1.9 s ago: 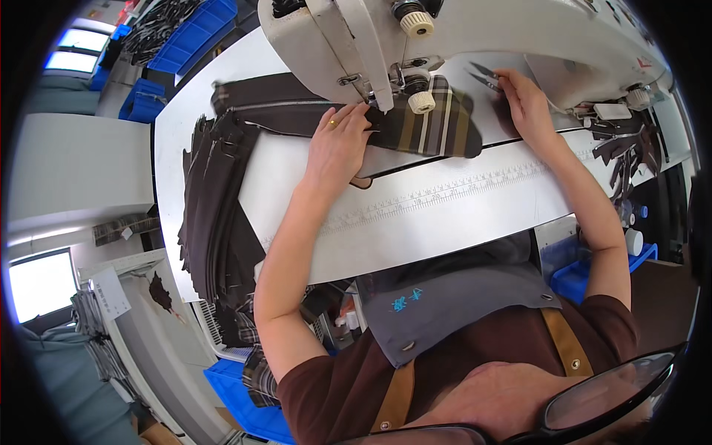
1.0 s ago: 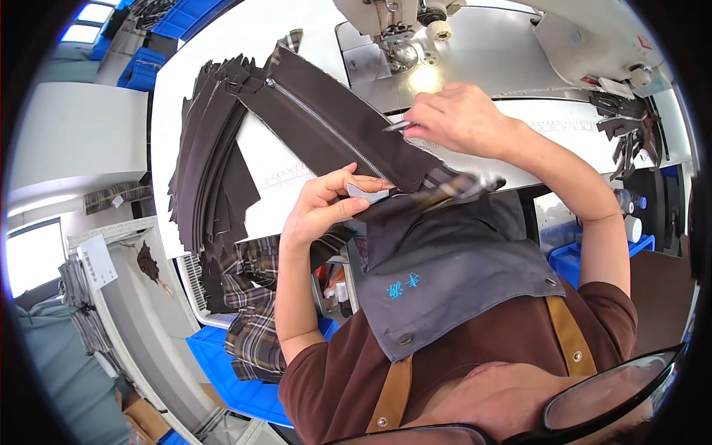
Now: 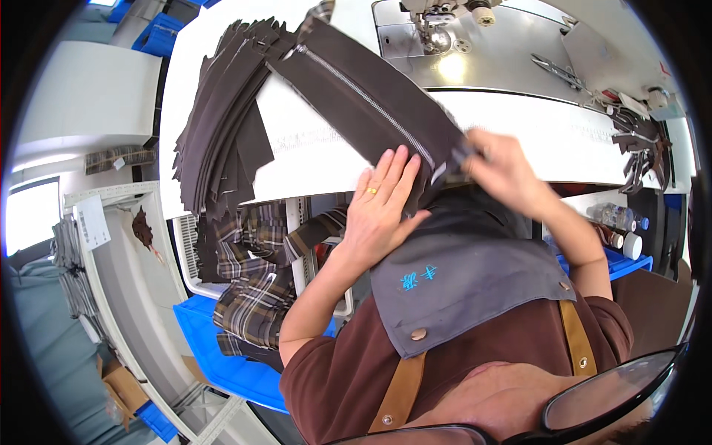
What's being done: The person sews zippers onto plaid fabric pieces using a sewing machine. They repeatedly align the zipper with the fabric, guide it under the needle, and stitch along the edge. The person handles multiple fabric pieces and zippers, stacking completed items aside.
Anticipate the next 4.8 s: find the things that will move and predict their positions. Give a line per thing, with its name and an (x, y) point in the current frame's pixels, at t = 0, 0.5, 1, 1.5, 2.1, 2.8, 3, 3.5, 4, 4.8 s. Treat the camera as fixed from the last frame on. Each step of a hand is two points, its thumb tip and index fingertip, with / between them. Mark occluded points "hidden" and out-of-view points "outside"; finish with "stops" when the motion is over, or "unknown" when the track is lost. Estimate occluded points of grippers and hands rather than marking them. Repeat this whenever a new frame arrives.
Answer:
plaid panel with sewn zipper and brown lining: (367, 106) (400, 109) (405, 119) (375, 147) (205, 363) (220, 348) (220, 348) hidden hidden hidden
plaid fabric panel with slit: hidden hidden hidden hidden (286, 253) (286, 253) (273, 249) (387, 141) (415, 132) (401, 133)
left hand: (415, 214)/(416, 161) (384, 102)/(382, 88) (377, 101)/(373, 87) (360, 116)/(350, 97) (247, 370)/(225, 355) (278, 265)/(278, 246) (267, 265)/(271, 274) (278, 176)/(272, 161) (377, 32)/outside (434, 83)/(400, 45)
right hand: (464, 169)/(456, 149) (448, 229)/(444, 214) (465, 226)/(459, 204) (475, 152)/(464, 144) (491, 118)/(478, 110) (436, 229)/(427, 221) (405, 251)/(377, 209) (523, 149)/(507, 140) (478, 219)/(481, 217) (459, 159)/(444, 134)

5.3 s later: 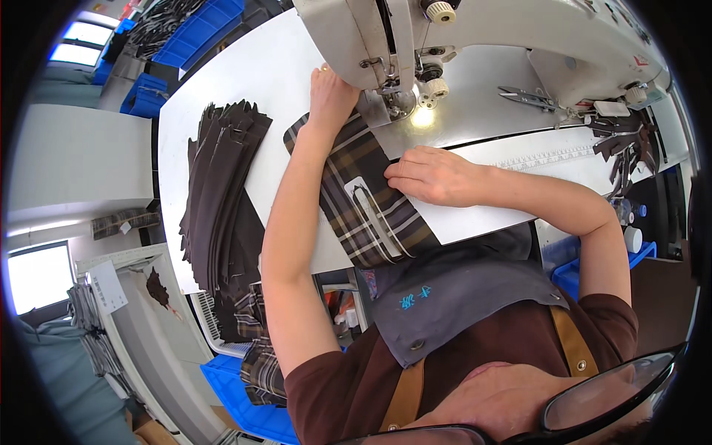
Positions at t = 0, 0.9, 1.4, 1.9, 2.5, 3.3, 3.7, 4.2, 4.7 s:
plaid fabric panel with slit: (362, 189) (418, 174) (425, 175) (417, 170) (394, 167) (409, 156) (409, 156) (409, 156) (409, 174)
brown zipper with metal teeth: hidden hidden hidden hidden (602, 133) (488, 208) (435, 233) (424, 174) (422, 175)
left hand: (363, 75)/(358, 66) (406, 150)/(395, 124) (410, 141)/(396, 113) (400, 140)/(391, 115) (381, 136)/(377, 113) (479, 239)/(486, 247) (439, 265)/(452, 251) (410, 225)/(418, 224) (388, 133)/(393, 119)
right hand: (413, 188)/(395, 178) (424, 102)/(425, 96) (432, 92)/(433, 89) (445, 72)/(448, 72) (617, 136)/(616, 129) (504, 185)/(495, 171) (451, 211)/(430, 198) (430, 124)/(416, 115) (421, 129)/(414, 120)

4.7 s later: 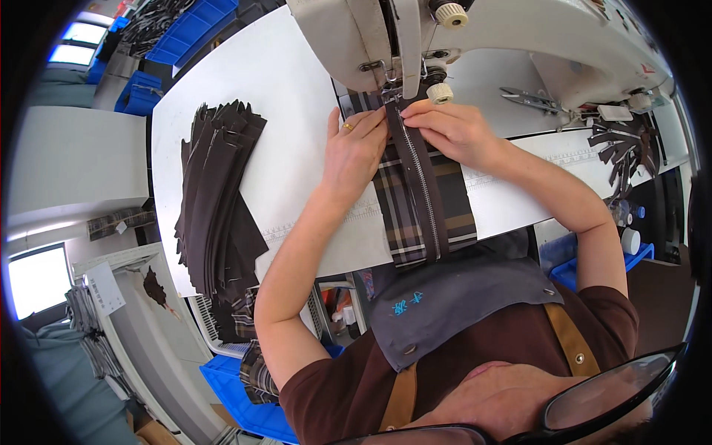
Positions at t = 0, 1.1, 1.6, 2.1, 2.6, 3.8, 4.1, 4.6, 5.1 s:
plaid fabric panel with slit: (406, 178) (410, 183) (409, 184) (402, 162) (402, 162) (405, 180) (443, 190) stops
dark brown fabric strip: hidden hidden hidden (221, 187) (216, 185) (334, 263) (388, 208) (387, 205) (387, 200)
left hand: (384, 135)/(389, 120) (383, 138)/(392, 119) (384, 131)/(393, 119) (225, 185)/(219, 179) (217, 182)/(212, 176) (321, 262)/(333, 228) (374, 155)/(394, 124) (377, 147)/(395, 122) (394, 155)/(397, 122)
right hand: (418, 131)/(412, 122) (418, 132)/(411, 124) (415, 133)/(407, 116) (418, 127)/(410, 109) (417, 127)/(408, 109) (411, 131)/(406, 115) (410, 137)/(406, 117) (411, 137)/(406, 116) (412, 137)/(399, 109)

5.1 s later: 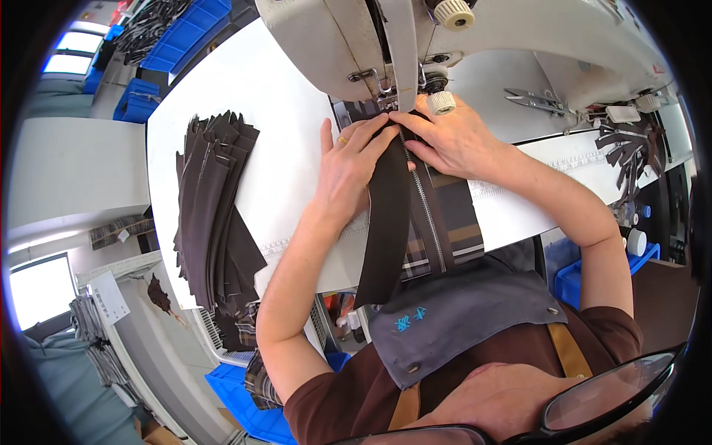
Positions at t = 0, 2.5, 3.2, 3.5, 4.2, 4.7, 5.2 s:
plaid fabric panel with slit: (448, 198) (440, 180) (447, 187) (446, 179) (446, 180) (450, 187) (451, 186)
right hand: (412, 144)/(398, 114) (669, 106)/(658, 80) (427, 125)/(396, 109) (439, 113)/(421, 95) (428, 104)/(431, 113) (425, 130)/(403, 115) (432, 131)/(401, 112)

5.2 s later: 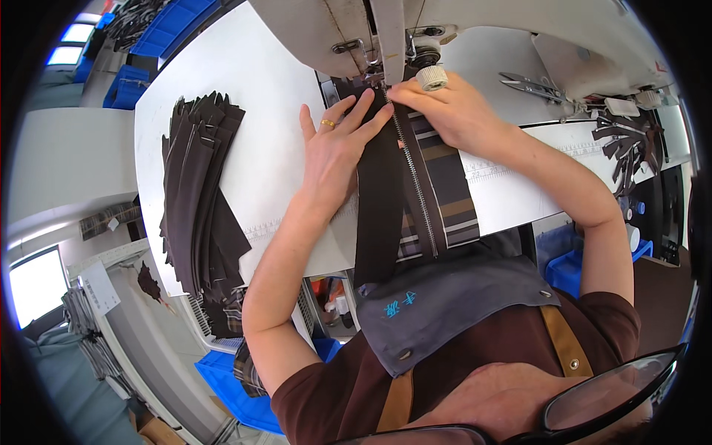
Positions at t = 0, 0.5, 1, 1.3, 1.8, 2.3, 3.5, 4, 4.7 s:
left hand: (386, 144)/(388, 107) (388, 146)/(390, 108) (386, 143)/(390, 107) (384, 143)/(390, 107) (385, 143)/(391, 108) (379, 142)/(389, 108) (386, 145)/(391, 107) (383, 139)/(389, 102) (381, 247)/(407, 223)
right hand: (424, 113)/(391, 92) (420, 107)/(391, 83) (425, 108)/(394, 88) (436, 80)/(422, 71) (421, 104)/(395, 89) (438, 72)/(423, 58) (423, 96)/(422, 91) (420, 103)/(394, 89) (477, 214)/(469, 203)

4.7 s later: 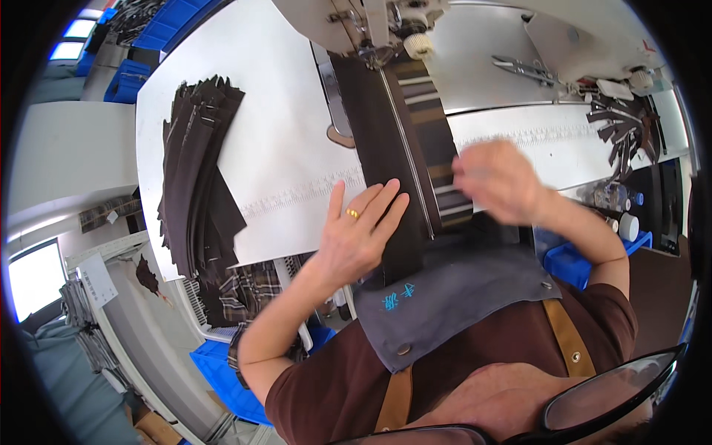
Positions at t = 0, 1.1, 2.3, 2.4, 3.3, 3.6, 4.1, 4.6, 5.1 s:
brown zipper with metal teeth: (409, 150) (419, 155) (420, 161) (417, 159) (411, 156) (408, 154) stops
dark brown fabric strip: (383, 161) (387, 170) (385, 169) (386, 170) (385, 165) (391, 177) (387, 168) stops
left hand: (375, 225)/(402, 200) (395, 221)/(407, 203) (393, 230)/(408, 205) (394, 230)/(407, 205) (395, 231)/(408, 206) (363, 165)/(394, 144) (381, 96)/(387, 79) (388, 118)/(388, 88) (383, 131)/(375, 97)
right hand: (471, 190)/(462, 177) (443, 230)/(425, 216) (454, 235)/(442, 229) (449, 236)/(435, 229) (445, 233)/(430, 221) (440, 231)/(424, 215) (437, 232)/(424, 217) (447, 233)/(427, 220) (444, 230)/(425, 216)

